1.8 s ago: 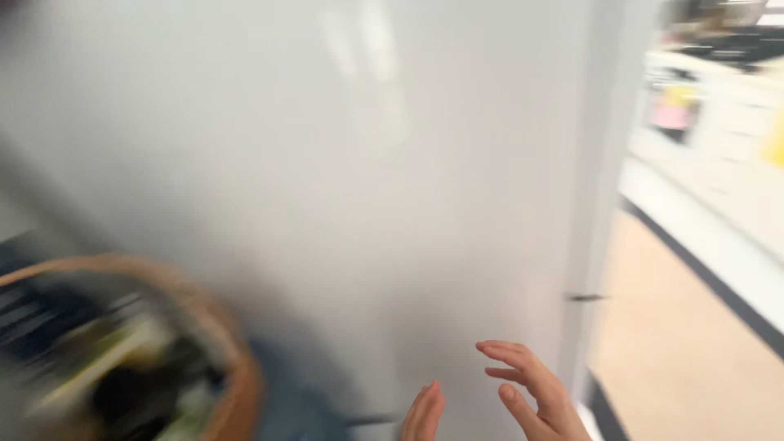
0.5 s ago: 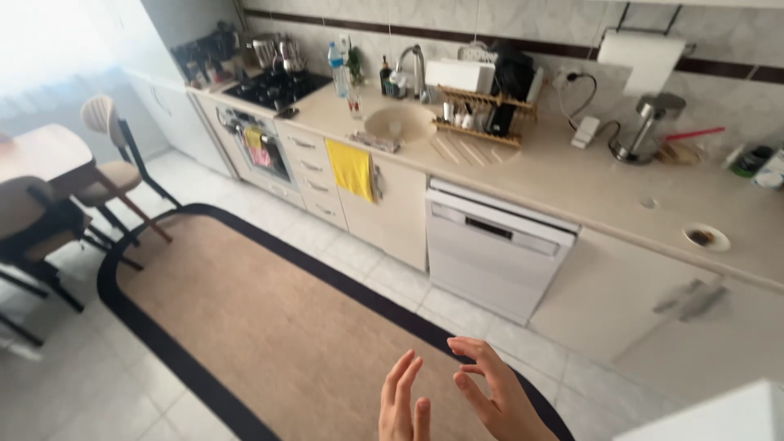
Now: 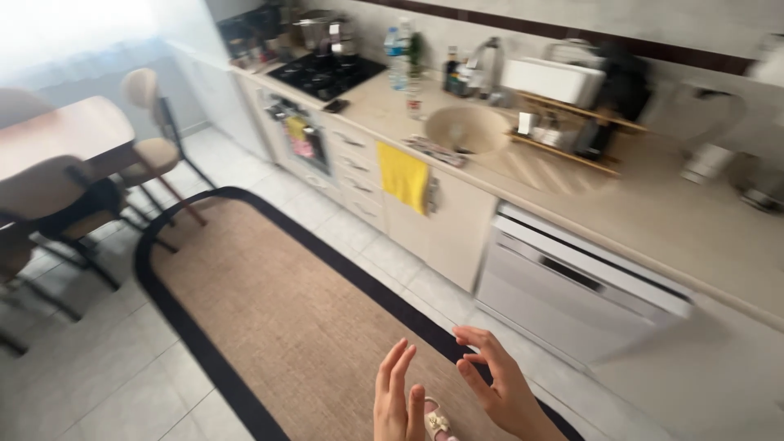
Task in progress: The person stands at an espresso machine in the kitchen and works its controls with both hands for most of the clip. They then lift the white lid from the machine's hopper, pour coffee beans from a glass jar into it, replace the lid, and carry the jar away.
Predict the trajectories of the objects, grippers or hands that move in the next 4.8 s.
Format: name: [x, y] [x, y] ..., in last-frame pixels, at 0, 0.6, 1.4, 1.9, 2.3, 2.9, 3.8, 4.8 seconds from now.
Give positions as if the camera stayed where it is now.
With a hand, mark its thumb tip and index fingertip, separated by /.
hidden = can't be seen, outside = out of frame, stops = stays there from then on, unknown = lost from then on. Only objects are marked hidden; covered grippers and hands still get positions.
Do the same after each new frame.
left hand: [416, 383]/[411, 349] [267, 281]/[254, 274] outside outside outside outside outside outside
right hand: [459, 360]/[454, 330] [291, 237]/[282, 225] outside outside outside outside outside outside

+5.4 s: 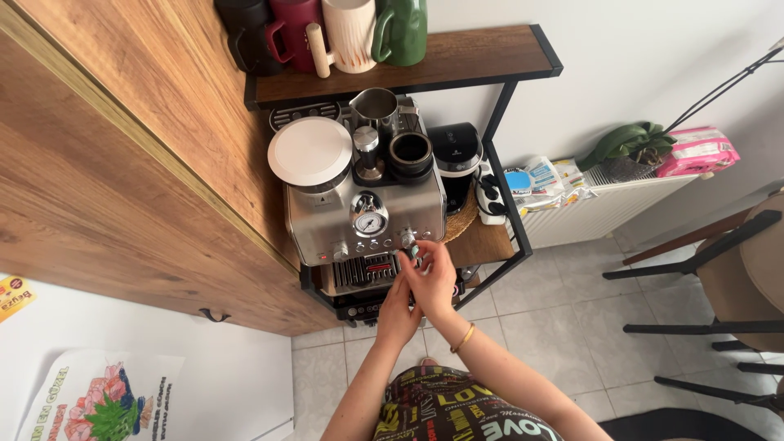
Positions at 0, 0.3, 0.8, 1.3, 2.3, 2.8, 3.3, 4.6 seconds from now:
left hand: [423, 296]/[413, 268] [424, 299]/[411, 265] [391, 277]/[381, 256] [388, 282]/[372, 249] stops
right hand: [400, 254]/[419, 246] [403, 259]/[421, 250] [410, 259]/[420, 251] [395, 269]/[389, 242] [396, 271]/[396, 246] [401, 243]/[420, 243] [400, 243]/[416, 239] [392, 271]/[387, 240]

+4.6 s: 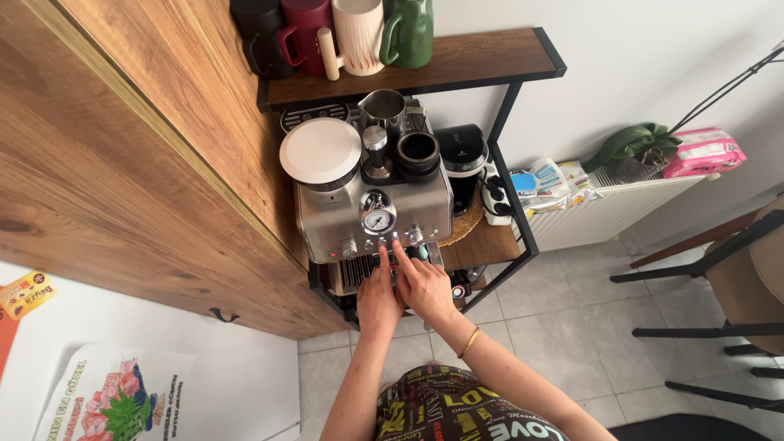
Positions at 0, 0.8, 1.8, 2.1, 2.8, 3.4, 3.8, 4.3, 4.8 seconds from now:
left hand: [398, 282]/[378, 246] [399, 283]/[384, 247] [411, 283]/[396, 244] [409, 283]/[394, 245] [409, 283]/[394, 244] [413, 284]/[395, 244] stops
right hand: [400, 270]/[395, 238] [400, 274]/[395, 239] [418, 271]/[435, 243] [415, 253]/[424, 230] [405, 241]/[424, 240] [445, 242]/[439, 256] [423, 266]/[424, 270] [420, 269]/[422, 268] [414, 239]/[415, 252]

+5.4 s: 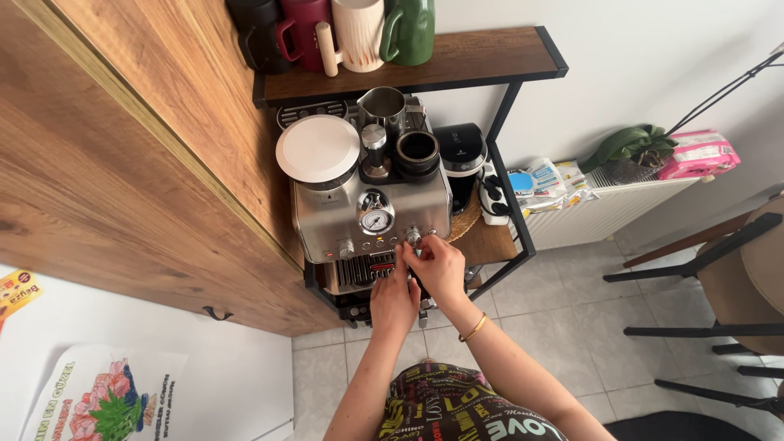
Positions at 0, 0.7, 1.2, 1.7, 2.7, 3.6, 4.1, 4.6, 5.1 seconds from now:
left hand: [412, 282]/[395, 247] [413, 280]/[395, 246] [413, 281]/[395, 246] [413, 281]/[396, 246] [413, 281]/[397, 246] [415, 287]/[411, 276] [414, 283]/[396, 248] stops
right hand: [407, 244]/[423, 251] [406, 237]/[423, 252] [406, 239]/[424, 249] [405, 240]/[426, 250] [407, 244]/[427, 245] [419, 230]/[410, 250] [405, 235]/[413, 266] [403, 238]/[423, 259] [401, 244]/[425, 254]

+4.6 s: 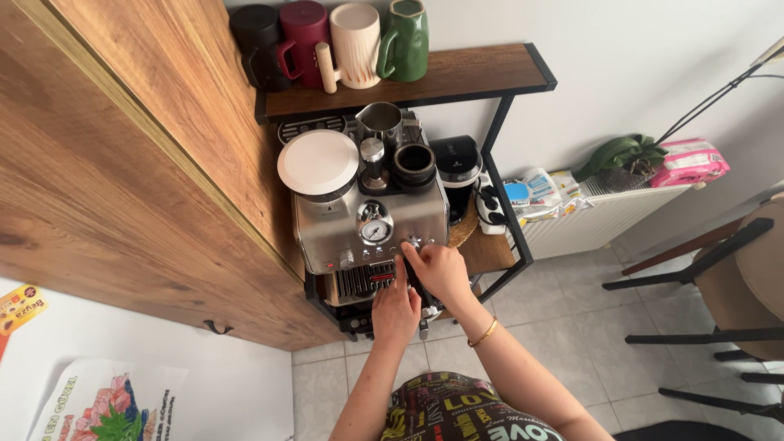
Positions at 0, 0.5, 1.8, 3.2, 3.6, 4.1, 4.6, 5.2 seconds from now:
left hand: [412, 291]/[395, 256] [412, 292]/[395, 256] [413, 296]/[404, 274] [400, 291]/[384, 259] stops
right hand: [403, 249]/[423, 270] [401, 255]/[425, 265] [397, 274]/[395, 257] [391, 279]/[394, 250] stops

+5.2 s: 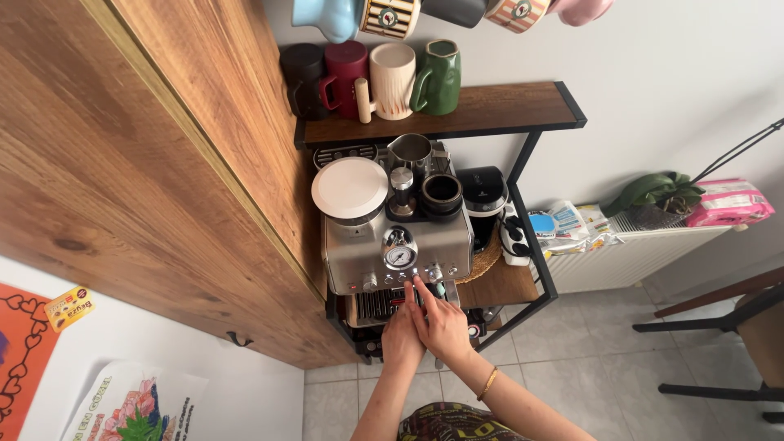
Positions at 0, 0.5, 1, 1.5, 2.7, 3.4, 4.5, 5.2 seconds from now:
left hand: [424, 315]/[405, 282] [425, 315]/[405, 283] [423, 316]/[405, 282] [423, 318]/[404, 282] [418, 322]/[402, 284] [407, 310]/[388, 277] [404, 313]/[386, 282] [410, 313]/[396, 280]

